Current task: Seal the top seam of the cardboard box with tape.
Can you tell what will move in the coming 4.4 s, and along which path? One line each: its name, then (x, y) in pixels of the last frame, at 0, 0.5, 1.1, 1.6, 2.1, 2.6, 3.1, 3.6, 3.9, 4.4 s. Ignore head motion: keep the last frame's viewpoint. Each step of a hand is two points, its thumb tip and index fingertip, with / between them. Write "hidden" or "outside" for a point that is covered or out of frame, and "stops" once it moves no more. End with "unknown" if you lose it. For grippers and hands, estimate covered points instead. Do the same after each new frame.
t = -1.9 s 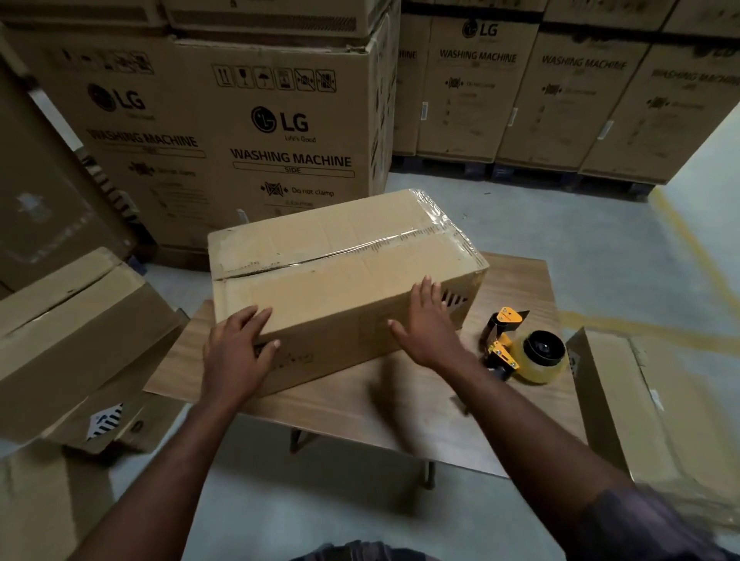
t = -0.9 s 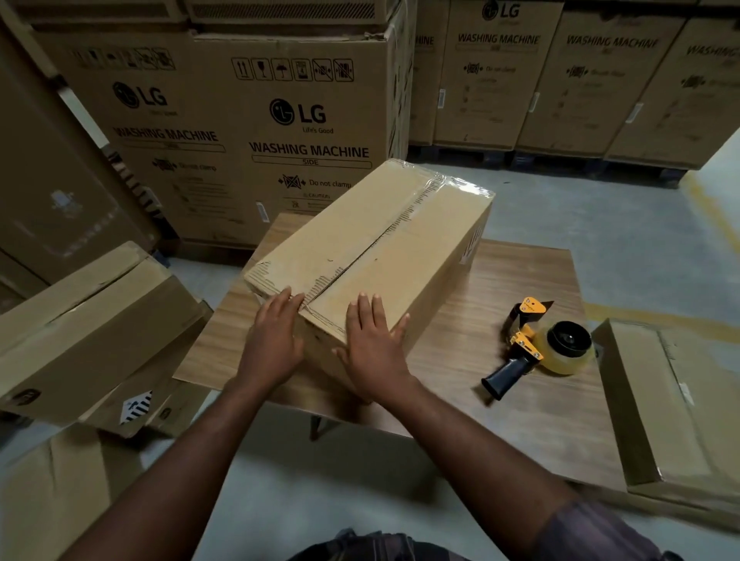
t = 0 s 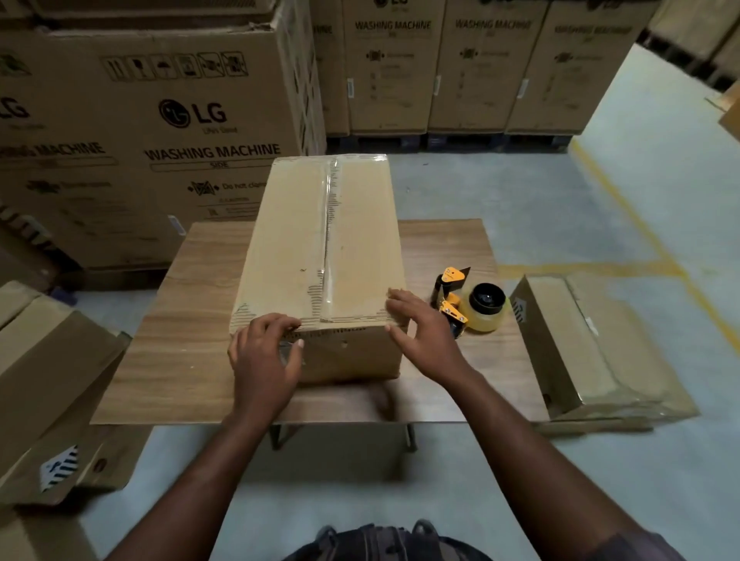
orange and black tape dispenser: (466, 304) (466, 304) (470, 300) (484, 277) (432, 239) (302, 251) (248, 278) (256, 282) (266, 288) (260, 283)
left hand: (298, 345)/(298, 325) (447, 353)/(452, 337) (453, 344)/(445, 340) (464, 328)/(481, 324) (338, 250)/(378, 265) (243, 293)/(262, 295) (218, 323)/(225, 321) (196, 327)/(204, 334) (213, 334)/(219, 343) (243, 349)/(243, 359)
right hand: (389, 327)/(387, 303) (452, 343)/(450, 337) (446, 310)/(438, 324) (469, 287)/(466, 311) (409, 277)/(416, 291) (304, 303)/(320, 292) (261, 317)/(298, 310) (265, 312)/(310, 300) (275, 314)/(319, 303) (281, 311)/(313, 303)

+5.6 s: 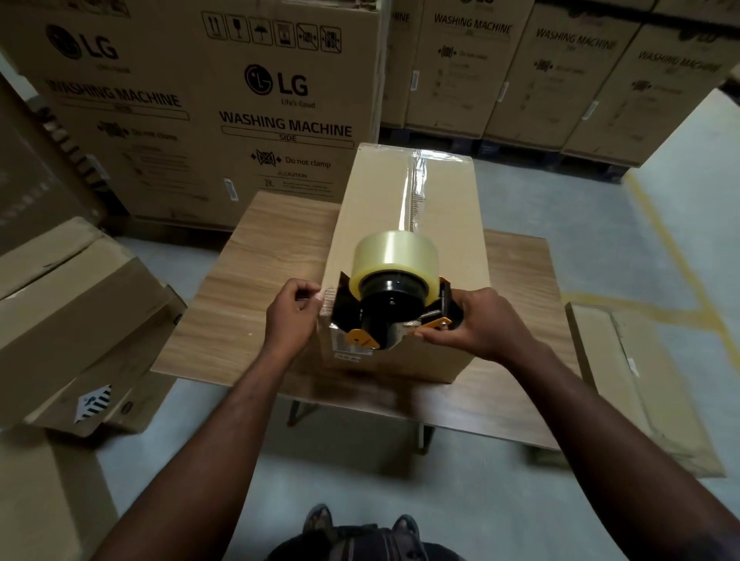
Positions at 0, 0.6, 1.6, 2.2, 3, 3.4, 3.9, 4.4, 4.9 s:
orange and black tape dispenser: (393, 291) (414, 294) (486, 303) (532, 317) (525, 331) (506, 355) (540, 350) (532, 343) (536, 343)
left hand: (318, 292)/(317, 289) (355, 340)/(355, 296) (415, 356)/(421, 310) (469, 351)/(475, 306) (482, 356)/(480, 317) (492, 356)/(478, 321) (497, 359)/(476, 327) (488, 346)/(477, 327) (485, 364)/(479, 326)
right hand: (416, 330)/(436, 316) (446, 339)/(457, 324) (511, 354)/(525, 347) (551, 372)/(582, 368) (554, 379)/(562, 371) (534, 398)/(556, 409) (532, 349)/(517, 374) (520, 339)/(499, 356) (493, 313)/(490, 294)

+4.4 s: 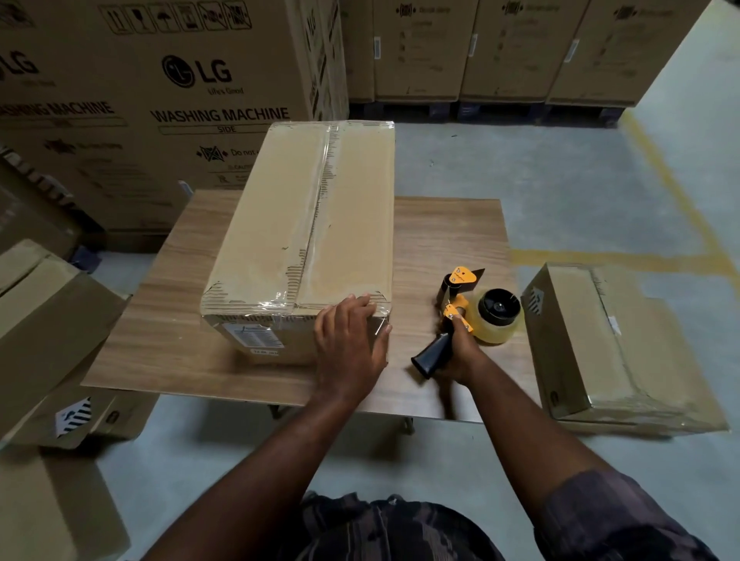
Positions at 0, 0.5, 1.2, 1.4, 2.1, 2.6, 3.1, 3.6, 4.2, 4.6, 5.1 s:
left hand: (386, 327)/(371, 308) (380, 347)/(373, 307) (352, 331)/(358, 307) (337, 319)/(335, 305) (311, 331)/(310, 306) (256, 322)/(255, 299) (216, 322)/(212, 301) (221, 345)/(186, 300) (236, 362)/(234, 326) (211, 336)/(193, 296) (231, 340)/(229, 293)
right hand: (449, 312)/(431, 333) (375, 292)/(378, 271) (388, 327)/(369, 290) (365, 318)/(366, 293) (333, 322)/(338, 305) (295, 319)/(302, 305) (241, 320)/(252, 307) (185, 320)/(220, 303) (223, 327)/(228, 306) (228, 326)/(234, 309) (337, 332)/(371, 293)

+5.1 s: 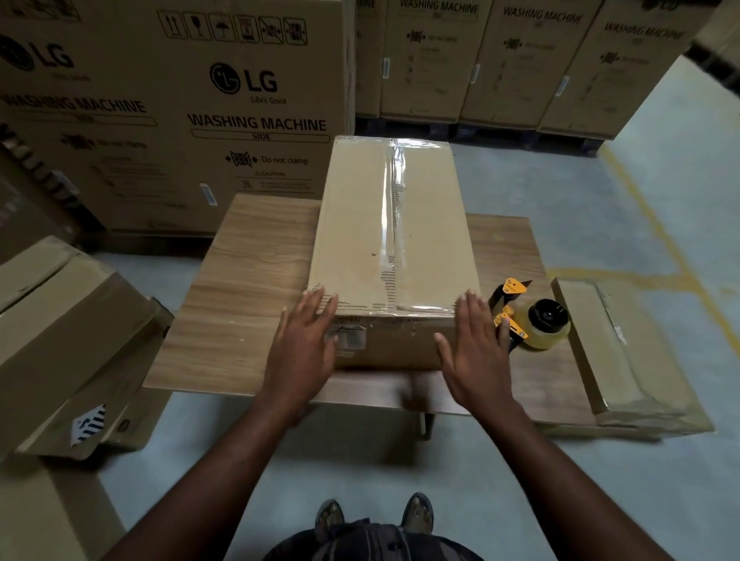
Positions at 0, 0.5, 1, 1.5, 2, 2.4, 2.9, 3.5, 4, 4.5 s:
taped cardboard box: (393, 245) (393, 245) (396, 243) (389, 243) (393, 240) (402, 239) (455, 243) (567, 339) (730, 506) outside
left hand: (333, 340)/(334, 295) (345, 309)/(322, 281) (351, 276)/(319, 251) (357, 204)/(325, 183) (348, 203)/(341, 190) (357, 190)/(354, 181) (409, 173)/(407, 169) (536, 276)/(522, 260) (716, 472)/(682, 432) outside
right hand: (440, 333)/(463, 298) (461, 305)/(491, 286) (434, 264)/(465, 246) (430, 197)/(452, 198) (437, 198)/(439, 205) (452, 189)/(451, 199) (521, 170)/(513, 192) (660, 256)/(635, 270) outside outside

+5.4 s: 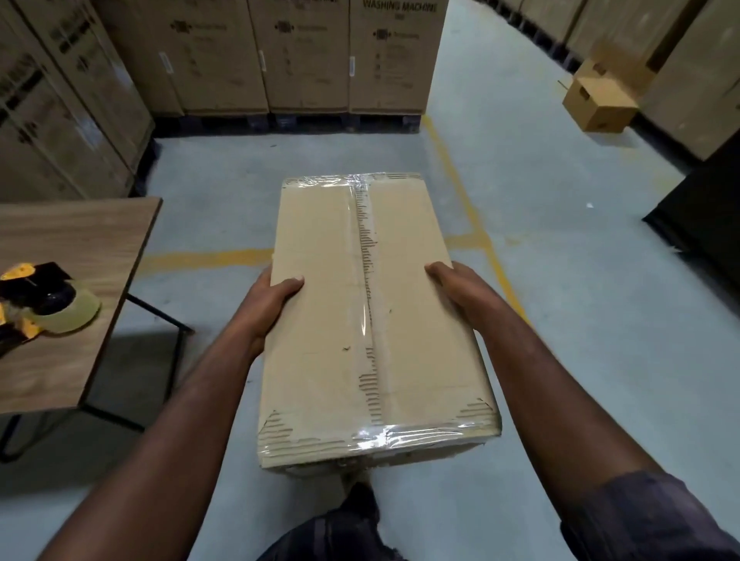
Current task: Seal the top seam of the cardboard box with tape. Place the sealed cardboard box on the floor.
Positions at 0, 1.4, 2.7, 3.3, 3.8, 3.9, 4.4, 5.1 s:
taped cardboard box: (370, 322) (416, 268) (390, 293) stops
left hand: (301, 283)/(300, 269) (382, 261)/(371, 257) (365, 299)/(347, 289) (363, 307)/(348, 298) (385, 300)/(369, 295) (386, 303)/(369, 299) (328, 365)/(304, 352) outside
right hand: (430, 269)/(425, 274) (445, 251)/(443, 250) (417, 285)/(423, 285) (415, 294)/(426, 297) (405, 287)/(404, 284) (404, 286)/(399, 282) (349, 320)/(344, 311) (126, 540)/(124, 524)

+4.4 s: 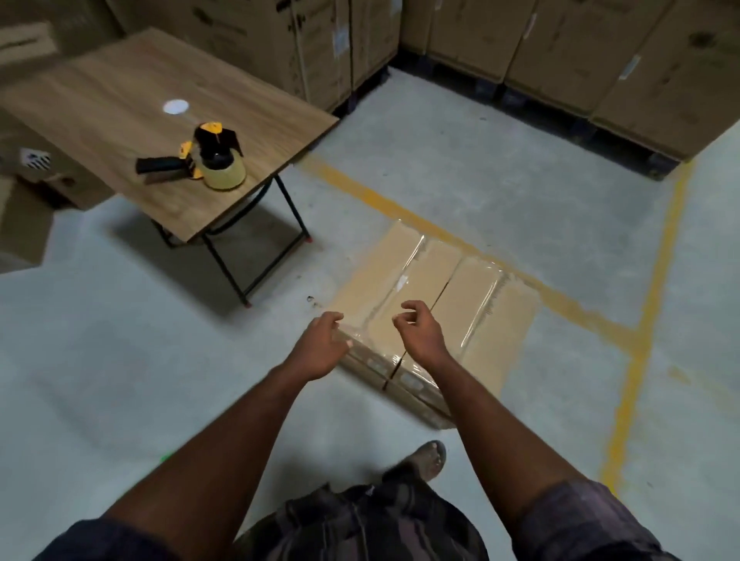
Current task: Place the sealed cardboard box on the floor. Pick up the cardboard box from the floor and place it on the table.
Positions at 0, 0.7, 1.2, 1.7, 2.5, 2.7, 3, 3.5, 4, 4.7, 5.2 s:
untaped cardboard box: (21, 226) (21, 226) (21, 226) (21, 226) (21, 226) (21, 226) (21, 226) (21, 226) (21, 226) (17, 219) outside
left hand: (348, 344)/(341, 318) (105, 373)/(94, 356) outside outside outside outside outside outside outside outside outside
right hand: (397, 321)/(400, 310) (144, 347)/(152, 336) (22, 258)/(39, 251) outside outside outside outside outside outside/(3, 192) outside/(18, 195) outside

